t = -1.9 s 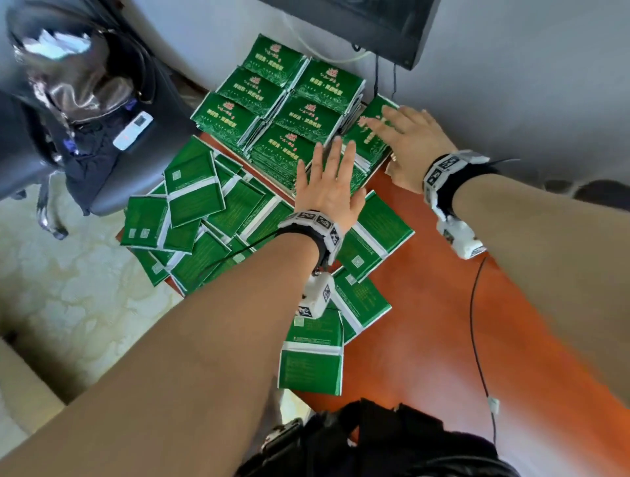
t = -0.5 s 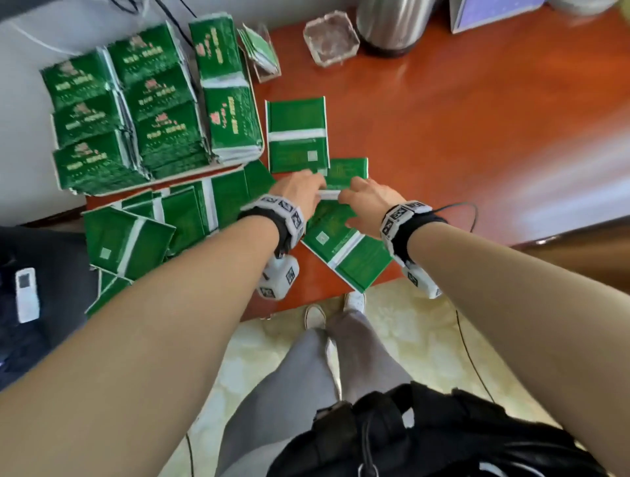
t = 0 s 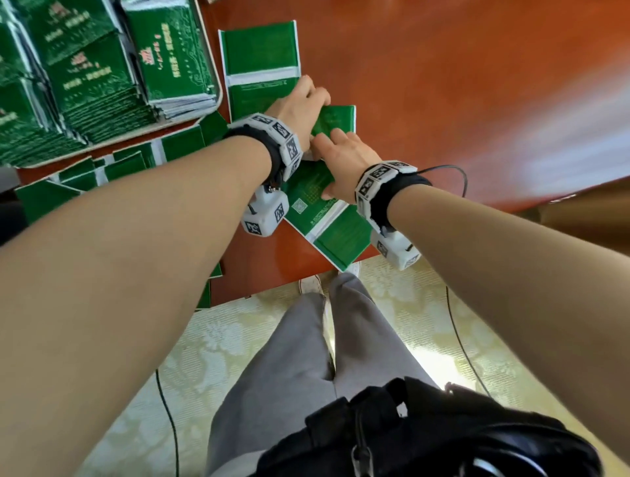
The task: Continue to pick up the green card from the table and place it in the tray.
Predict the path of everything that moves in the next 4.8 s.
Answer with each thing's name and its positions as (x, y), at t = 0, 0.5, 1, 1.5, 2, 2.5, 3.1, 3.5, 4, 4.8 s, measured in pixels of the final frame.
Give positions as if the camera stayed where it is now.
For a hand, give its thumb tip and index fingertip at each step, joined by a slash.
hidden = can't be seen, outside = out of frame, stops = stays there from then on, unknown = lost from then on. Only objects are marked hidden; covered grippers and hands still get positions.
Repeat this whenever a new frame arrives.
green card with white stripe: (327, 133) (327, 145) (329, 167) (335, 191) (344, 227) (365, 255) hidden hidden hidden outside
green card with white stripe: (327, 218) (334, 213) (413, 182) (419, 202) (418, 219) (435, 270) hidden hidden hidden outside
left hand: (303, 143)/(320, 107) (316, 136)/(313, 115) (331, 149)/(324, 119) (317, 178)/(325, 158) (360, 276)/(343, 205) (320, 275)/(347, 226) unknown
right hand: (327, 200)/(322, 152) (336, 187)/(335, 161) (421, 160)/(424, 134) (449, 177)/(436, 157) (401, 262)/(401, 203) (458, 281)/(439, 228) unknown

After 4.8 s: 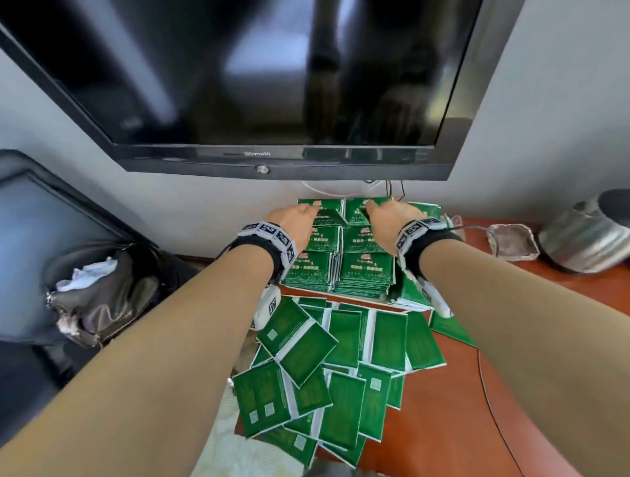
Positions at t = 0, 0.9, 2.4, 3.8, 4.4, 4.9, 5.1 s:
green card with white stripe: (364, 209) (361, 206) (356, 209) (380, 228) stops
green card with white stripe: (453, 329) (453, 329) (453, 329) (468, 310) (480, 318) (492, 328) (526, 359)
green card with white stripe: (421, 344) (421, 344) (421, 344) (417, 336) (425, 355) (439, 366) (450, 383)
left hand: (299, 223)/(315, 201) (305, 216)/(328, 194) (322, 221)/(326, 187) (455, 390)/(428, 350) (472, 427)/(456, 381) (486, 408)/(455, 362) (496, 441)/(473, 391)
right hand: (386, 219)/(376, 210) (362, 212)/(356, 187) (361, 225)/(352, 191) (453, 347)/(450, 318) (481, 373)/(478, 344) (481, 363)/(478, 330) (515, 399)/(510, 358)

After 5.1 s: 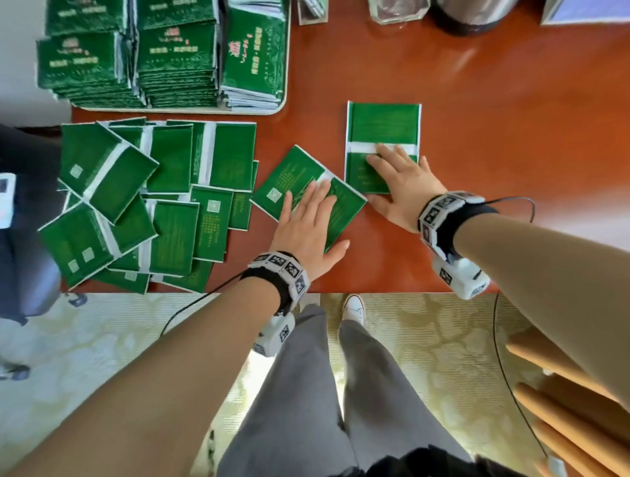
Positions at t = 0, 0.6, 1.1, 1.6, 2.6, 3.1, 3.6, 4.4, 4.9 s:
green card with white stripe: (383, 148) (412, 221) (413, 222) (418, 209) (402, 274) (359, 271) hidden hidden hidden
green card with white stripe: (308, 197) (334, 251) (330, 248) (325, 221) (328, 287) (259, 250) hidden hidden hidden
left hand: (345, 240)/(329, 199) (338, 235)/(332, 220) (325, 234)/(309, 204) (317, 205)/(320, 197) (313, 307)/(334, 263) (208, 270)/(244, 212) unknown
right hand: (368, 195)/(370, 154) (433, 224)/(420, 208) (402, 201)/(403, 170) (421, 183)/(417, 169) (404, 302)/(393, 263) (401, 290)/(370, 222) unknown

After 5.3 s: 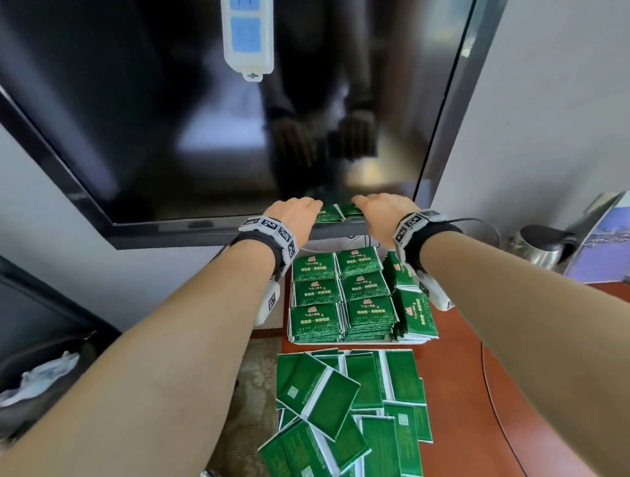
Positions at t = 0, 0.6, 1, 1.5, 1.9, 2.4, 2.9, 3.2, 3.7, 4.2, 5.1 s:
green card with white stripe: (352, 208) (361, 282) (358, 288) (358, 287) (359, 285) (365, 284) stops
green card with white stripe: (327, 213) (324, 285) (322, 290) (321, 289) (321, 290) (327, 294) stops
left hand: (300, 221)/(317, 202) (314, 292)/(326, 270) (309, 298)/(326, 271) (322, 301)/(331, 274) (326, 304)/(330, 272) (340, 288)/(341, 259) (396, 289)/(390, 269) (414, 297)/(406, 283) (400, 367)/(390, 362) (366, 436)/(348, 399) (336, 423)/(321, 384)
right hand: (376, 217)/(360, 204) (377, 288)/(359, 265) (376, 287)/(358, 267) (369, 286)/(356, 264) (369, 297)/(360, 261) (392, 283)/(388, 272) (449, 305)/(447, 298) (468, 306)/(464, 293) (472, 340)/(464, 340) (445, 392)/(416, 376) (414, 389)/(386, 371)

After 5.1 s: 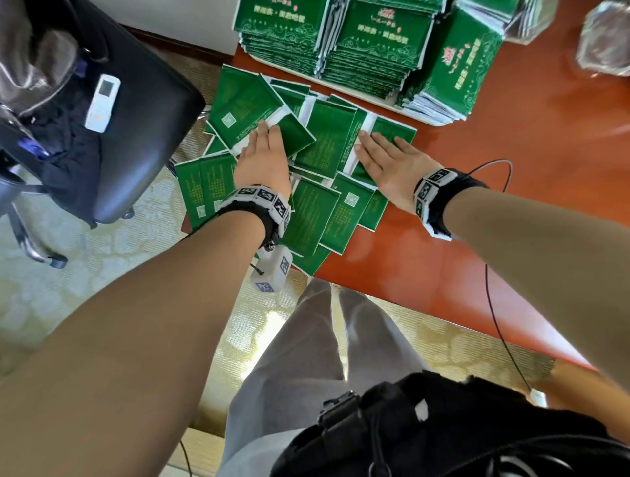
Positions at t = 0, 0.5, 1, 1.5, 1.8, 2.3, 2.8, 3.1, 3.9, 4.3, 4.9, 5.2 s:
green card with white stripe: (258, 122) (279, 131) (378, 185) (446, 239) (443, 242) (435, 238) (440, 246) (440, 260) (426, 301) (478, 325) hidden hidden
green card with white stripe: (372, 146) (384, 152) (463, 206) (528, 250) (521, 247) (525, 247) (550, 265) (537, 264) (502, 337) (572, 364) hidden hidden
left hand: (271, 173)/(268, 124) (281, 174)/(287, 131) (375, 224)/(393, 188) (475, 289)/(465, 246) (452, 227)/(431, 196) (430, 234)/(414, 213) (435, 228)/(442, 211) (437, 276)/(445, 222) (399, 307)/(441, 286) (427, 343)/(492, 307) unknown
right hand: (386, 175)/(362, 141) (405, 186)/(375, 154) (488, 236)/(459, 206) (571, 290)/(534, 249) (559, 254)/(593, 250) (532, 253)/(563, 261) (593, 258)/(598, 243) (498, 281)/(539, 239) (482, 354)/(497, 310) (596, 405)/(605, 345) unknown

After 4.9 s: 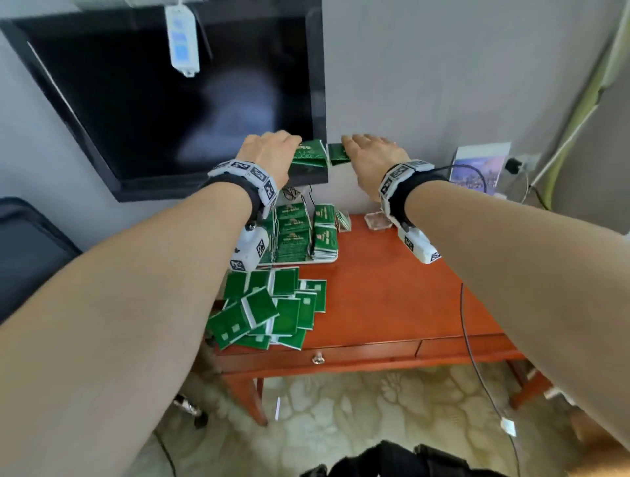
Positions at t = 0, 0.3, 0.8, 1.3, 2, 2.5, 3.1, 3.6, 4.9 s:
green card with white stripe: (308, 153) (262, 145) (247, 149) (256, 192) (257, 240) (259, 244) (259, 247) (259, 246) (254, 244)
green card with white stripe: (342, 153) (290, 139) (274, 141) (284, 184) (287, 235) (289, 237) stops
left hand: (276, 165)/(296, 138) (225, 153)/(250, 130) (219, 157)/(239, 139) (240, 194)/(252, 183) (239, 248)/(255, 231) (248, 253)/(261, 231) (258, 260)/(258, 231) (259, 257)/(257, 229) (268, 307)/(259, 284)
right hand: (370, 163)/(350, 132) (321, 152)/(301, 117) (300, 153)/(286, 134) (302, 187)/(291, 179) (298, 238)/(286, 227) (300, 240)/(287, 227) (294, 248)/(289, 227) (291, 248)/(288, 226) (317, 274)/(307, 266)

